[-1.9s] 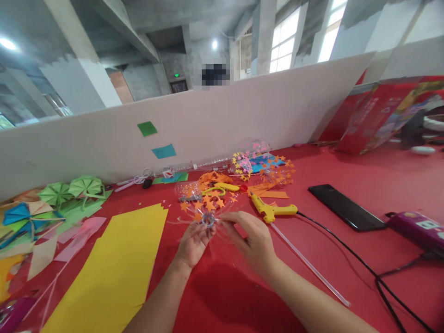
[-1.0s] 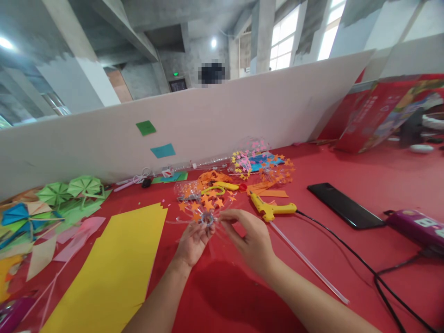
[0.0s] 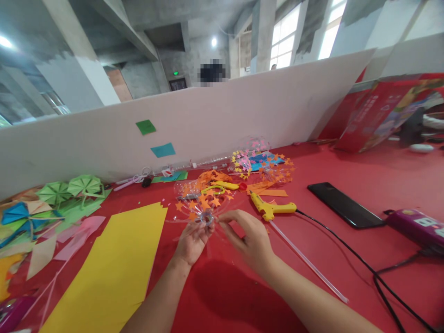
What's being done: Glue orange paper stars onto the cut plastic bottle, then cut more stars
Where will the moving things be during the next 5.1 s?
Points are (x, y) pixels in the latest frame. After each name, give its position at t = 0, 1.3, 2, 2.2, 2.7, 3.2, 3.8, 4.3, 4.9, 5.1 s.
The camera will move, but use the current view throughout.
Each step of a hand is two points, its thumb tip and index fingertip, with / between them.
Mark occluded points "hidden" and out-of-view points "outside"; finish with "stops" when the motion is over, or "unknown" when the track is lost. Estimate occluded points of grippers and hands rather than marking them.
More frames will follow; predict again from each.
cut clear plastic bottle with orange stars: (206, 215) (205, 217) (205, 220) (204, 218) (206, 221) (210, 222) stops
yellow hot glue gun: (266, 208) (266, 208) (266, 208) (266, 208) (266, 208) (266, 208) (266, 208) (262, 209) (264, 202) (268, 197)
left hand: (207, 222)/(202, 221) (204, 226)/(203, 219) (205, 226)/(207, 215) (206, 225)/(206, 214) (211, 226)/(208, 218) (195, 231)/(195, 219) (194, 235)/(198, 223) (172, 213)/(171, 207) (263, 237)/(269, 236) (265, 236)/(268, 232)
right hand: (224, 222)/(218, 224) (245, 202)/(242, 197) (240, 199)/(235, 200) (240, 205)/(238, 202) (218, 211)/(219, 202) (223, 212)/(223, 204) (236, 211)/(231, 213) (263, 203)/(263, 196) (258, 204)/(257, 198) (267, 206)/(261, 198)

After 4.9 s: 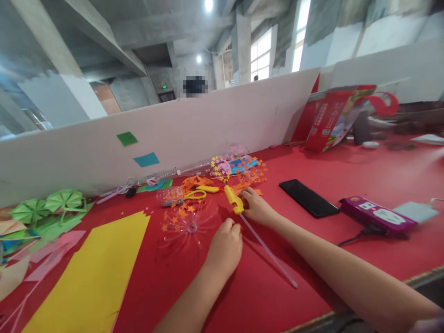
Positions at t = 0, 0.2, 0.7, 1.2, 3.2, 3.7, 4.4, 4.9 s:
yellow hot glue gun: (235, 201) (236, 196) (237, 194) (240, 205) (240, 218) (246, 217) (241, 216) (242, 228)
orange paper star: hidden hidden hidden (234, 228) (227, 237) (214, 231) (196, 223) (199, 228)
left hand: (238, 235)/(243, 233) (241, 234)/(244, 230) (237, 231)/(244, 232) (232, 224)/(231, 227) (228, 235)/(225, 242) (231, 238)/(226, 241) (194, 226)/(194, 233) (196, 230)/(196, 238)
right hand: (235, 205)/(234, 199) (242, 206)/(236, 199) (243, 207)/(237, 198) (231, 220)/(232, 215) (230, 236)/(231, 235) (232, 233)/(231, 233) (232, 229)/(231, 233) (234, 236)/(237, 248)

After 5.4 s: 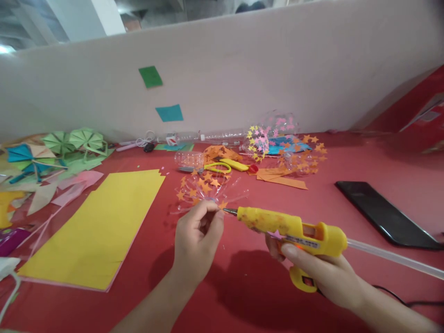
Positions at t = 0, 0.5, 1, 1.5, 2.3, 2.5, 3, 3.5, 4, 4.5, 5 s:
yellow hot glue gun: (295, 235) (294, 232) (292, 231) (290, 198) (269, 205) (284, 206) stops
orange paper star: (222, 206) (223, 207) (222, 206) (231, 214) (228, 214) (229, 223) (233, 211) (223, 204) (219, 202) stops
left hand: (221, 212)/(221, 221) (221, 212)/(221, 221) (219, 212)/(221, 221) (226, 217)/(227, 229) (223, 217)/(220, 229) (225, 227)/(224, 235) (216, 213)/(216, 223) (210, 205)/(214, 198) (211, 203)/(215, 202) (214, 204)/(216, 207) (214, 205)/(216, 208)
right hand: (279, 242)/(278, 258) (278, 242)/(284, 262) (274, 242)/(276, 259) (270, 211)/(272, 210) (272, 210)/(259, 202) (245, 220)/(230, 222) (234, 206)/(235, 215) (227, 202)/(227, 207) (226, 199)/(229, 206) (227, 201)/(230, 205) (229, 201)/(221, 205)

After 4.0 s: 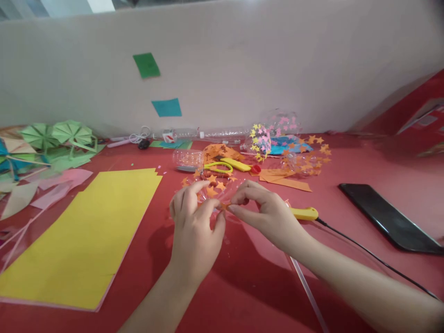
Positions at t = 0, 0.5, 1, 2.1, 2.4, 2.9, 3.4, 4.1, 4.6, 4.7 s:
yellow hot glue gun: (298, 214) (298, 214) (298, 214) (298, 214) (298, 214) (298, 214) (298, 214) (274, 208) (298, 188) (320, 204)
orange paper star: hidden hidden hidden hidden hidden hidden (273, 242) (248, 234) (223, 210) (224, 210)
left hand: (216, 208)/(220, 207) (219, 209)/(222, 213) (218, 210)/(221, 213) (215, 209)/(217, 210) (212, 217)/(217, 209) (257, 257)/(268, 266) (271, 254)/(275, 258) (242, 235)/(243, 261) (218, 216)/(220, 234) (219, 215)/(219, 232)
right hand: (232, 204)/(236, 212) (234, 206)/(238, 210) (237, 207)/(228, 211) (267, 185)/(262, 189) (270, 204)/(271, 211) (261, 220)/(263, 230) (282, 234)/(273, 238) (291, 215)/(274, 198) (291, 205)/(288, 197) (295, 210)/(289, 207)

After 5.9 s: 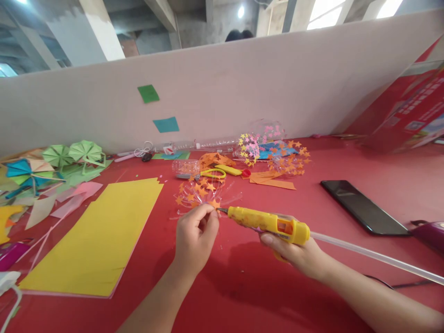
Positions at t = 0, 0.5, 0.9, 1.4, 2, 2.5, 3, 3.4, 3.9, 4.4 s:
yellow hot glue gun: (272, 227) (270, 233) (276, 235) (261, 209) (279, 207) stops
orange paper star: (216, 205) (215, 205) (216, 208) (220, 211) (226, 225) (226, 195) (224, 205) stops
left hand: (214, 212)/(216, 227) (214, 210)/(219, 223) (212, 210)/(217, 223) (215, 214)/(219, 230) (221, 226)/(219, 242) (220, 215)/(222, 210) (217, 207)/(218, 203) (216, 207)/(220, 204) stops
right hand: (257, 234)/(255, 238) (253, 239)/(262, 246) (258, 233)/(269, 237) (276, 216)/(264, 208) (233, 222)/(226, 228) (230, 195)/(232, 199) (227, 202)/(230, 206) (227, 204)/(229, 207) stops

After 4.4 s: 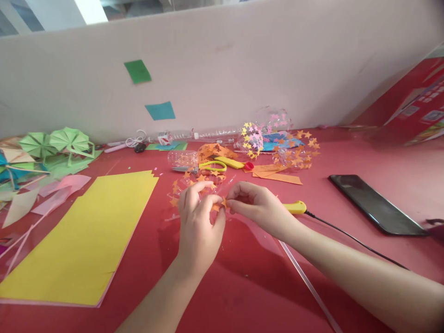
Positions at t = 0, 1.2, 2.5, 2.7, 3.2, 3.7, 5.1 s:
left hand: (218, 205)/(223, 205) (184, 193)/(184, 184) (174, 197)/(177, 203) (170, 196)/(169, 196) (218, 218)/(228, 209) (243, 250)/(254, 252) (242, 241)/(236, 257)
right hand: (229, 204)/(231, 205) (243, 192)/(242, 196) unknown

